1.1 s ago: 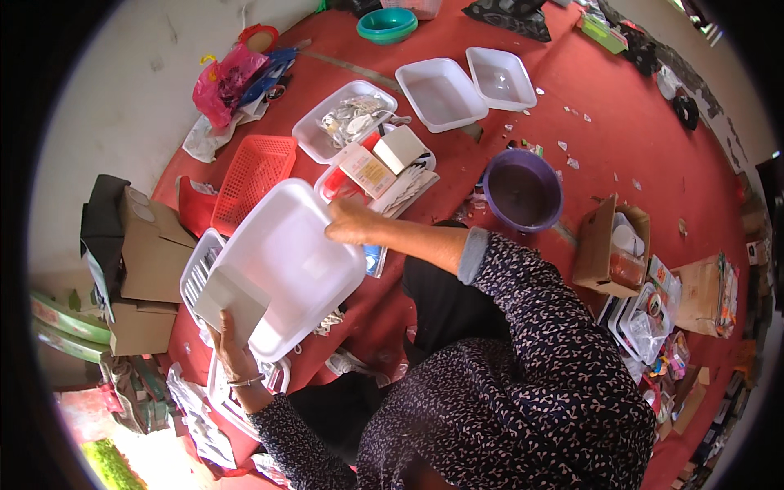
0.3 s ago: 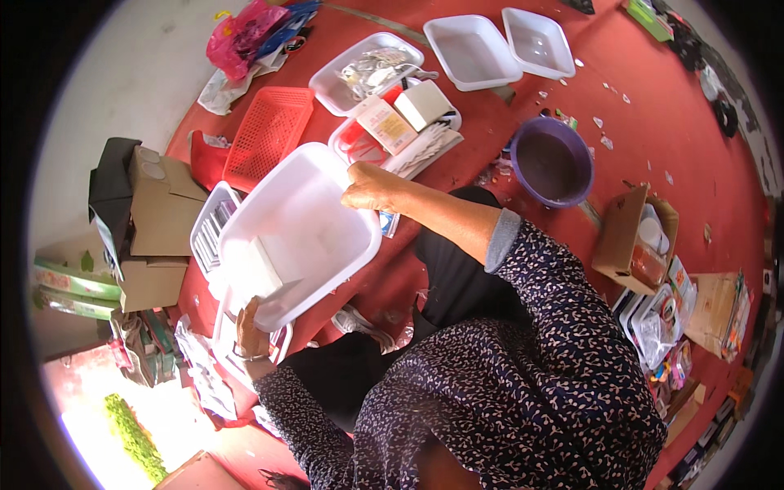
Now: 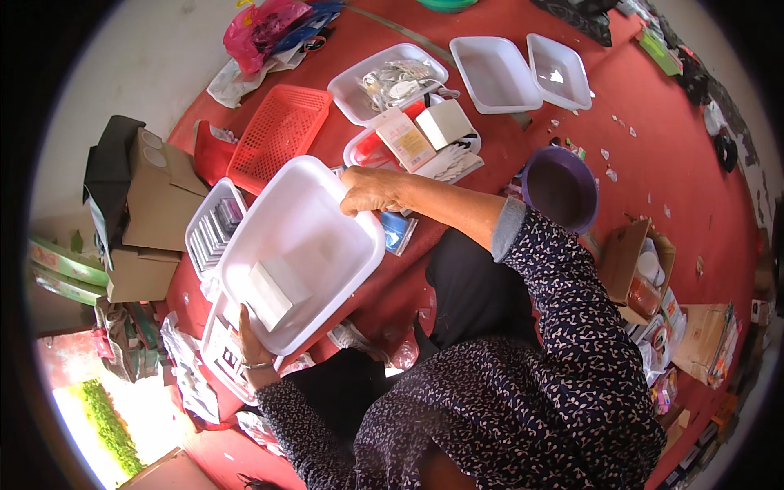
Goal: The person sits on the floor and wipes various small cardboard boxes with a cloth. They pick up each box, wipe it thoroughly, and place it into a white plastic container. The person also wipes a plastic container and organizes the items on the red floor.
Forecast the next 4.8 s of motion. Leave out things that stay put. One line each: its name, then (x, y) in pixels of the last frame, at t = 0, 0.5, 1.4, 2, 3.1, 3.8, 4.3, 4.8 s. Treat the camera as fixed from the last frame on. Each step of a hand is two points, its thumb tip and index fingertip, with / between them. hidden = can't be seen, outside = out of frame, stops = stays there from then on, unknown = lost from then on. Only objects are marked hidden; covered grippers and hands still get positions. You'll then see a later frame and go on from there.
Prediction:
large white plastic tray: (301, 252) (262, 246) (303, 238) (248, 238) (278, 232) (304, 251) (300, 240) (236, 245)
small white cardboard box: (274, 292) (252, 289) (280, 277) (238, 287) (263, 274) (280, 284) (279, 294) (236, 297)
small cream-white cardboard box: (445, 124) (439, 126) (316, 154) (229, 228) (269, 216) (301, 236) (298, 217) (236, 239)
small white cardboard box: hidden (342, 232) (342, 232) (342, 232) (238, 149) (268, 190) (230, 272) (186, 262)
left hand: (242, 303)/(256, 293) (228, 307)/(241, 297) (252, 292)/(269, 281) (220, 308)/(234, 292) (238, 295)/(252, 283) (251, 301)/(263, 293) (248, 305)/(262, 291) (218, 316)/(230, 303)
right hand: (346, 215)/(358, 208) (465, 127)/(427, 103) (338, 147)/(313, 100) (250, 147)/(270, 135) (259, 163)/(231, 118) (277, 202)/(241, 163) (246, 274)/(211, 255) (410, 135)/(430, 111)

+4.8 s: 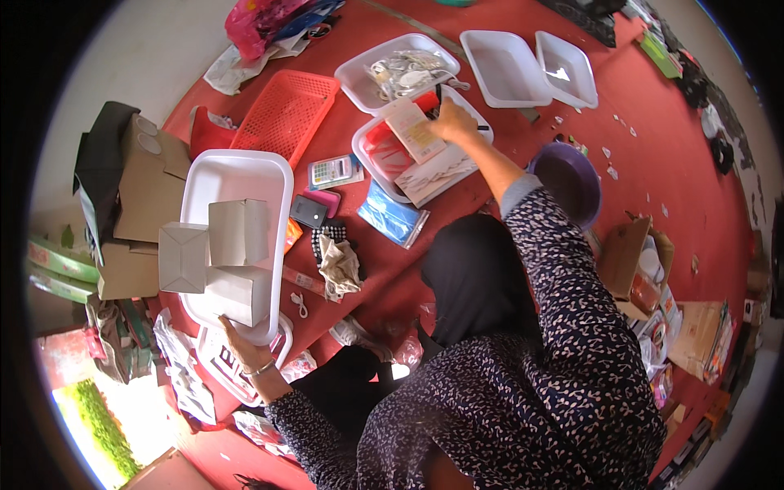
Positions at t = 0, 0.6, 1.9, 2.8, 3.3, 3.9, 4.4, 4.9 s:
large white plastic tray: (236, 239) (227, 248) (231, 236) (227, 236) (223, 226) (251, 179) (237, 188) (232, 193)
small white cardboard box: (238, 294) (231, 303) (230, 290) (226, 291) (225, 283) (253, 236) (238, 244) (235, 250)
small cream-white cardboard box: (238, 232) (227, 240) (226, 223) (222, 223) (225, 217) (255, 162) (239, 170) (235, 179)
small white cardboard box: (184, 257) (173, 270) (172, 261) (169, 264) (171, 260) (186, 224) (182, 236) (180, 241)
beige and orange printed box: (413, 130) (424, 107) (298, 221) stops
flat marble-patterned box: (437, 175) (437, 175) (441, 168) (434, 154) (443, 170) stops
left hand: (219, 315)/(230, 301) (214, 324)/(224, 309) (213, 316)/(220, 299) (213, 316)/(221, 299) (213, 311)/(220, 292) (235, 266)/(245, 244) (233, 272)/(243, 250) (228, 277)/(236, 253)
right hand: (422, 127)/(442, 103) (418, 119)/(425, 104) (452, 153)/(466, 165) (443, 135)/(448, 147) (483, 208)/(479, 208) (543, 333)/(544, 325) (535, 336)/(536, 327) (521, 328)/(523, 318)

